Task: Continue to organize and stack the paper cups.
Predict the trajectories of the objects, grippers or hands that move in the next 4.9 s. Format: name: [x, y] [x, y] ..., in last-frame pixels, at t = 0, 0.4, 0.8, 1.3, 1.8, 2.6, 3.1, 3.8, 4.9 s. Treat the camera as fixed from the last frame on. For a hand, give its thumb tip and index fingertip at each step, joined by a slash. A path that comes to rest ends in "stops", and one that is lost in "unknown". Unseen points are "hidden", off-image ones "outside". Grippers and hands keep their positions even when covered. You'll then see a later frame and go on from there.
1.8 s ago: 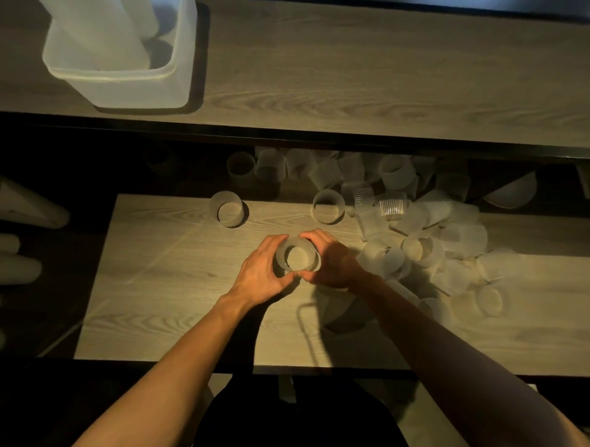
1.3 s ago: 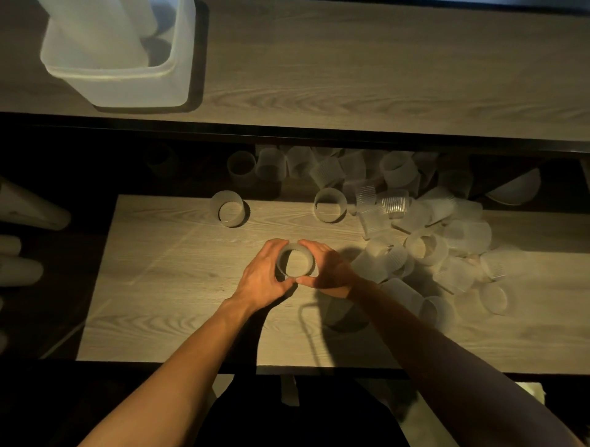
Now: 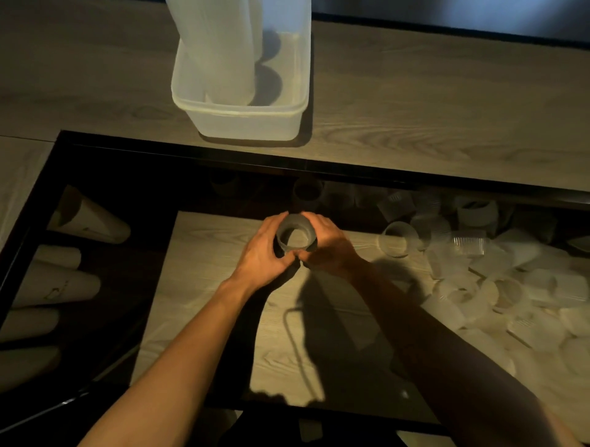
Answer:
translucent ribbed cup stack: [296, 234] [301, 244] [370, 235] [421, 241] [408, 233] [380, 257] [325, 280] [297, 280] [270, 276]
translucent ribbed cup: [308, 193] [308, 193] [308, 193] [308, 193] [308, 193] [308, 193] [308, 193] [308, 193] [310, 224]
left hand: [302, 251]/[287, 212] [305, 262]/[292, 221] [372, 253]/[364, 212] [422, 259]/[419, 218] [411, 251]/[403, 220] [387, 278]/[378, 235] [331, 300]/[318, 257] [305, 303]/[281, 254] [283, 262]/[276, 231]
right hand: [296, 249]/[303, 214] [301, 264]/[309, 220] [366, 252]/[380, 214] [416, 257]/[430, 226] [407, 249]/[419, 220] [383, 277]/[396, 241] [324, 298]/[335, 256] [290, 303]/[306, 257] [313, 229]/[311, 228]

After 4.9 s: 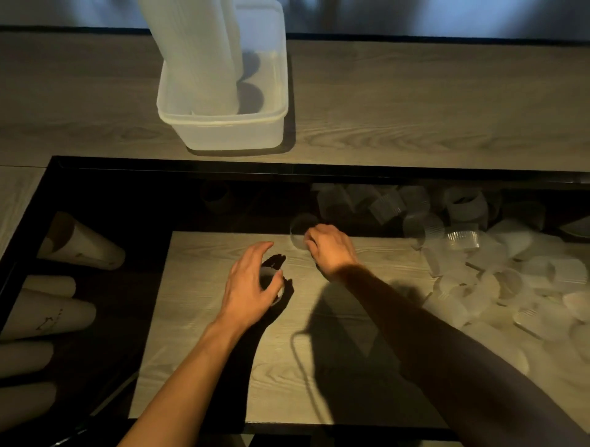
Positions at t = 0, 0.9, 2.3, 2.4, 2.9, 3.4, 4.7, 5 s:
translucent ribbed cup: [305, 231] [337, 259] [338, 281] [333, 276] [328, 284] stops
translucent ribbed cup: hidden hidden [371, 263] [370, 270] [371, 283] stops
translucent ribbed cup: hidden hidden hidden hidden hidden hidden [379, 219] [382, 235]
left hand: [281, 270]/[272, 240] [341, 273]/[337, 242] [332, 267]/[327, 274] [335, 272]/[322, 269] [343, 231]/[329, 222] [330, 222]/[327, 199] [331, 186]/[313, 177] [326, 190]/[315, 186]
right hand: [309, 235]/[307, 235] [394, 231]/[390, 195] [357, 274]/[376, 251] [359, 287]/[379, 253] [364, 214]/[376, 180] [361, 200]/[357, 181] [371, 227]/[374, 234] [368, 238]/[381, 248]

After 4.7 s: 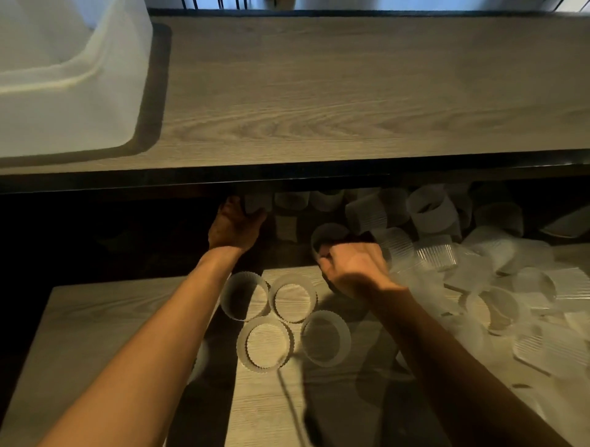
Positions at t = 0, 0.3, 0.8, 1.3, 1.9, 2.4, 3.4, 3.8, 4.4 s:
translucent ribbed cup: [330, 241] [333, 262] [336, 269] stops
translucent ribbed cup: [257, 201] [260, 208] [265, 241] [243, 249] [254, 237] stops
translucent ribbed cup: hidden hidden [291, 202] [279, 201] [177, 263] [177, 273] [240, 295] stops
translucent ribbed cup: hidden hidden hidden hidden hidden hidden [86, 304] [107, 292] [140, 274]
translucent ribbed cup: hidden hidden hidden hidden hidden [130, 246] [134, 286] [192, 284] [192, 284]
left hand: [265, 207]/[245, 198] [261, 212]/[249, 208] [280, 258]/[266, 264] [242, 252]/[239, 247] [129, 263]/[115, 264] [117, 264]/[112, 267] [98, 285]/[109, 280] [161, 259]/[155, 269] [312, 220]/[307, 198]
right hand: [318, 254]/[324, 262] [314, 269]/[333, 281] [296, 209]/[296, 178] [274, 219]/[278, 195] [165, 291]/[174, 287] [151, 301]/[172, 296] [138, 270]/[148, 268] [211, 236]/[210, 234] [339, 264]/[340, 260]

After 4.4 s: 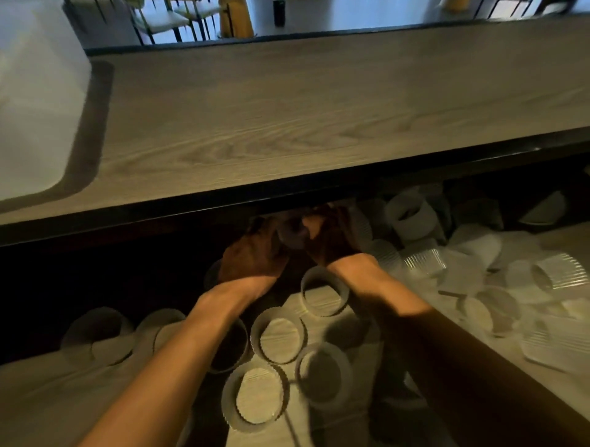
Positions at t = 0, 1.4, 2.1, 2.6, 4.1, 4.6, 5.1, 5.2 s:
translucent ribbed cup: [291, 234] [289, 296] [286, 308] [284, 316] [283, 333] stops
translucent ribbed cup: hidden [317, 260] [320, 300] stops
translucent ribbed cup: hidden hidden hidden [326, 250] [383, 283] stops
translucent ribbed cup: hidden hidden hidden [446, 378] [494, 394] [511, 406] [506, 442] outside
left hand: [292, 243]/[284, 221] [311, 310]/[296, 287] [315, 281]/[306, 276] [294, 262]/[295, 280] [505, 426]/[453, 345] [483, 413]/[446, 363] outside/[433, 392] outside/[450, 395]
right hand: [328, 286]/[329, 281] [332, 260]/[326, 248] [321, 261]/[325, 242] [313, 263]/[324, 223] [393, 263]/[385, 252] [429, 304]/[430, 279] [426, 316]/[431, 270] [423, 318]/[424, 272]

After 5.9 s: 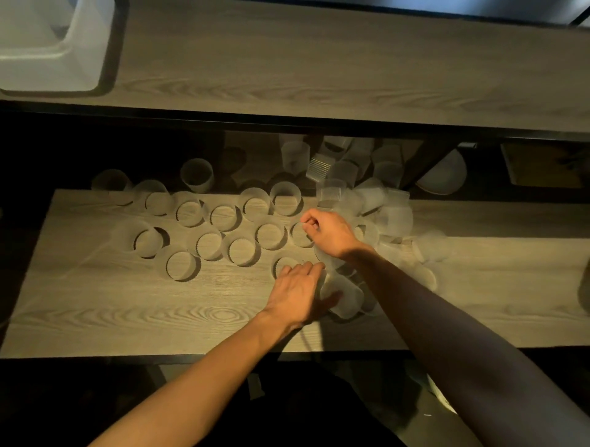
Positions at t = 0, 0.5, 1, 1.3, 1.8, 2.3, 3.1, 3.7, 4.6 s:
translucent ribbed cup: [341, 296] [328, 259] [253, 263] [242, 281] [246, 283] [250, 279] [241, 286] stops
translucent ribbed cup: [303, 233] [310, 220] stops
translucent ribbed cup: hidden hidden hidden hidden [325, 250] [321, 248] [305, 257] [302, 252] hidden
translucent ribbed cup: hidden hidden hidden hidden hidden hidden hidden [348, 267] [324, 258]
left hand: [340, 295]/[321, 267] [329, 270]/[315, 238] [264, 280]/[244, 244] [253, 293]/[227, 258] [263, 300]/[235, 259] [274, 282]/[256, 254] [310, 262]/[298, 231] [310, 260]/[304, 234] [326, 268]/[315, 240]
right hand: [303, 224]/[301, 223] [321, 215]/[319, 216] [259, 247]/[252, 245] [246, 242]/[251, 250] [316, 265]/[311, 248] [318, 233]/[307, 235] [299, 242]/[302, 239] [321, 238]/[314, 237] [319, 239]/[318, 241]

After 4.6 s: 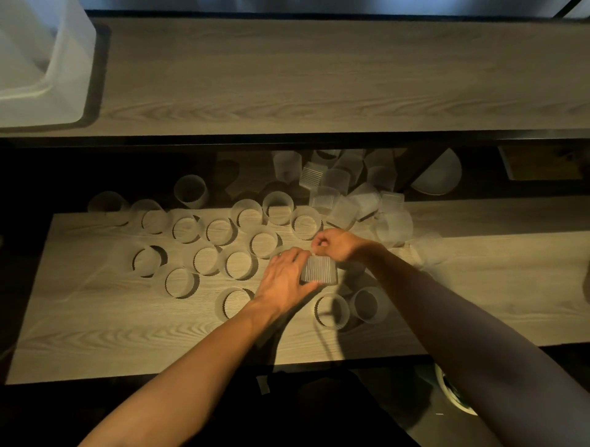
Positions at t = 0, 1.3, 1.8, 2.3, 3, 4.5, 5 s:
translucent ribbed cup: [332, 311] [330, 312] [316, 302] [312, 307] [316, 311] stops
translucent ribbed cup: hidden [346, 239] [346, 253] [330, 247] [332, 246] [319, 246] [320, 248]
left hand: [321, 279]/[309, 251] [334, 303]/[315, 292] [306, 285]/[303, 278] [307, 288]/[301, 281] [328, 327]/[320, 308] [307, 258]/[291, 223] [201, 263]/[185, 238]
right hand: [313, 249]/[313, 251] [331, 228]/[337, 218] [345, 230]/[336, 226] [331, 231]/[322, 228] [320, 248]/[332, 238] [320, 230]/[324, 218] [216, 242]/[217, 230]

